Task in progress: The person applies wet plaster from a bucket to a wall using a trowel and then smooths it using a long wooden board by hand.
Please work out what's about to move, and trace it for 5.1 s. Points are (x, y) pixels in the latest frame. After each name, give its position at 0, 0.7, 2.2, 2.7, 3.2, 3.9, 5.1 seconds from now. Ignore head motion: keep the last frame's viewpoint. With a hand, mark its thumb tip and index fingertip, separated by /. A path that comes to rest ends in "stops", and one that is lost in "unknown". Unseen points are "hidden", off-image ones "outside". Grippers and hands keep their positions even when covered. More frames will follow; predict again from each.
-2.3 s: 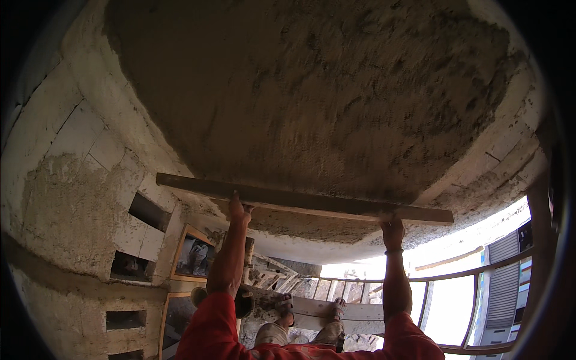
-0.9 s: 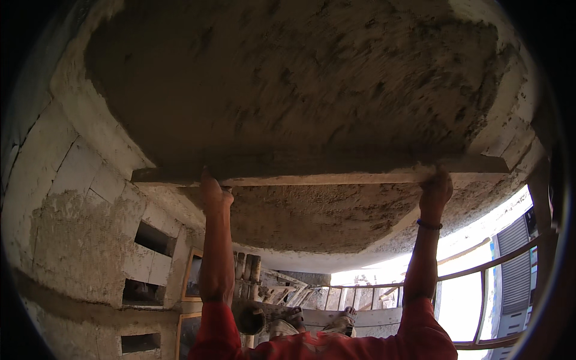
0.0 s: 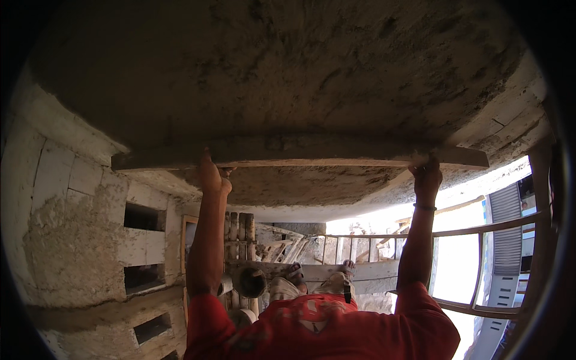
long wooden board: (306, 151) (295, 186) (304, 5) (300, 146) (299, 187) (298, 204) (300, 206)
left hand: (206, 149)/(213, 146) (231, 183)/(233, 179) (103, 43)/(121, 41) (191, 141)/(202, 140) (236, 183)/(242, 182) (257, 200)/(261, 199) (257, 206)/(260, 204)
right hand: (427, 159)/(424, 153) (365, 190)/(368, 187) (478, 79)/(492, 69) (411, 157)/(428, 141) (364, 193)/(376, 183) (349, 205)/(351, 199) (347, 207)/(345, 205)

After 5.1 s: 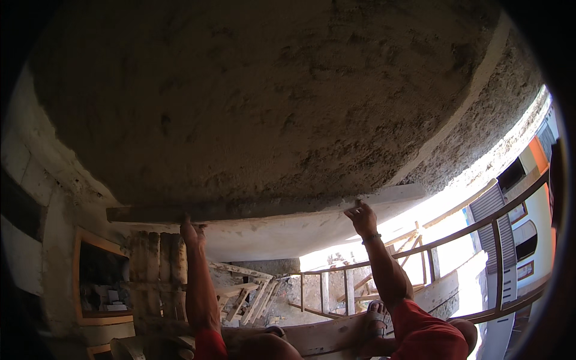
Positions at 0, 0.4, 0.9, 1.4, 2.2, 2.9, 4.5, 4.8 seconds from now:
long wooden board: (270, 209) (278, 181) (275, 224) (295, 323) hidden hidden hidden hidden
left hand: (185, 213)/(191, 210) (154, 190)/(163, 183) (155, 257)/(167, 250) (175, 349)/(190, 336) outside unknown
right hand: (361, 202)/(357, 201) (411, 175)/(401, 167) (467, 158)/(475, 142) unknown

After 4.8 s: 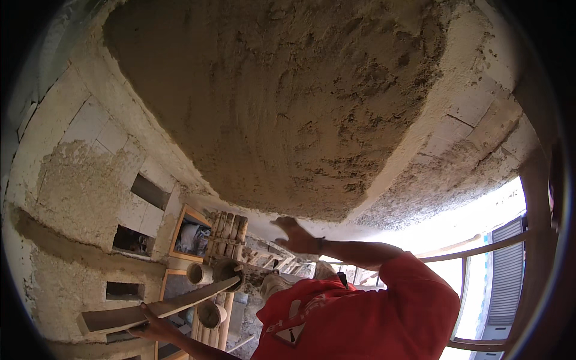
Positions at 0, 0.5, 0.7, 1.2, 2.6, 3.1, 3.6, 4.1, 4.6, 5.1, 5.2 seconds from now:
long wooden board: (167, 307) (166, 315) (159, 316) (149, 316) (160, 325) (201, 328) (213, 327) (188, 339) (169, 344) (175, 334) (180, 331)
trowel with wooden handle: (235, 267) (235, 267) (235, 267) (235, 267) (235, 267) (235, 267) (232, 268) (220, 268) (179, 300) (202, 297) (209, 291)
left hand: (140, 304)/(126, 324) (146, 317)/(131, 330) (146, 315)/(130, 326) (141, 316)/(128, 325) (145, 341)/(137, 348) outside outside outside (175, 358)/outside outside/(158, 359) outside
right hand: (274, 247)/(268, 226) (425, 93)/(441, 81) (426, 87)/(446, 81) (425, 88)/(445, 78) (314, 197)/(315, 183) (252, 268)/(250, 262) (235, 268)/(237, 264) (237, 261)/(238, 263) (221, 298)/(201, 291) (236, 296)/(217, 292) (239, 290)/(222, 287)

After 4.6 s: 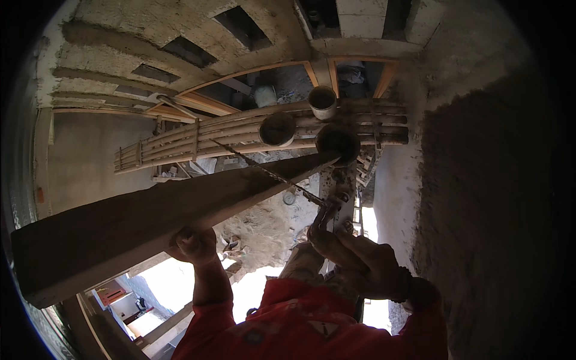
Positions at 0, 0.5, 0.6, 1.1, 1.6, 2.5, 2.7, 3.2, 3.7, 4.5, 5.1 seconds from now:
long wooden board: (203, 200) (212, 209) (222, 210) (236, 207) (263, 74) (305, 51) (291, 64) (271, 65) (289, 26) (421, 45) (426, 40)
trowel with wooden handle: (301, 191) (318, 187) (327, 176) (342, 140) (377, 145) (361, 171) (372, 150) (361, 159) (417, 226) (374, 303) (376, 304)
left hand: (184, 235)/(163, 214) (162, 253)/(159, 211) (152, 265)/(150, 217) (138, 267)/(129, 218) (245, 58)/(198, 40) (322, 8)/outside (322, 14)/outside (305, 21)/outside unknown
right hand: (338, 274)/(340, 233) (335, 243)/(335, 213) (340, 221)/(338, 196) (343, 160)/(345, 151) (386, 187)/(390, 174) (362, 187)/(366, 178) (363, 186)/(370, 172) (349, 176)/(357, 168) (404, 240)/(407, 235) (365, 305)/(358, 307) (368, 296)/(361, 299)

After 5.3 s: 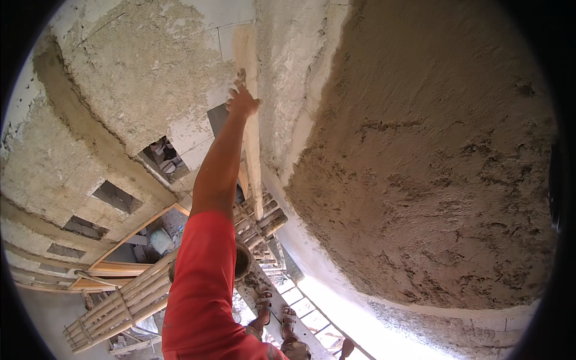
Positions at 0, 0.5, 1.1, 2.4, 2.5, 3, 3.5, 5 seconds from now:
long wooden board: (251, 126) (257, 210) stops
trowel with wooden handle: (347, 349) (335, 317) (336, 302) (283, 286) (277, 284) (265, 283) (258, 283) (263, 277)
left hand: (261, 102)/(235, 82) (235, 286)/(231, 289) (202, 343)/(206, 347) (246, 306)/(240, 302) (248, 299)/(239, 292) (252, 286)/(241, 279) (253, 282)/(242, 277) (245, 282)/(235, 277)
right hand: (338, 344)/(335, 350) (339, 333)/(336, 334) (347, 324)/(343, 320) (292, 298)/(293, 295) (286, 294)/(287, 293) (275, 296)/(275, 290) (266, 296)/(267, 291) (272, 288)/(270, 284)

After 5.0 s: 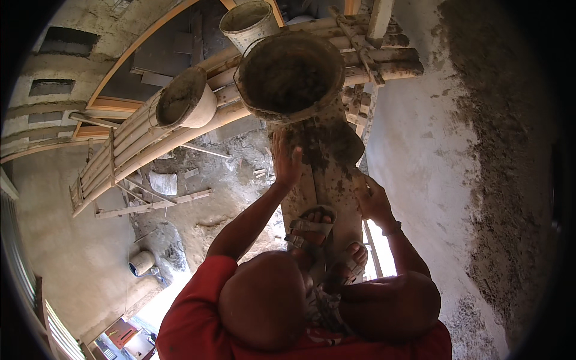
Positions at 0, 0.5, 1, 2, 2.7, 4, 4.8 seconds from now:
trowel with wooden handle: (349, 153) (329, 150) (316, 149) (337, 150) (343, 185) (331, 165) (323, 162)
left hand: (300, 148)/(283, 130) (286, 139)/(273, 126) (296, 145)/(279, 128) (319, 151)/(292, 95) (306, 180)/(295, 159) (309, 178)/(303, 154) (308, 178)/(302, 154)
right hand: (358, 190)/(356, 178) (343, 177)/(341, 168) (335, 182)/(332, 168) (359, 226)/(350, 186) (344, 227)/(348, 205) (326, 214)/(330, 187) (322, 211)/(324, 187)

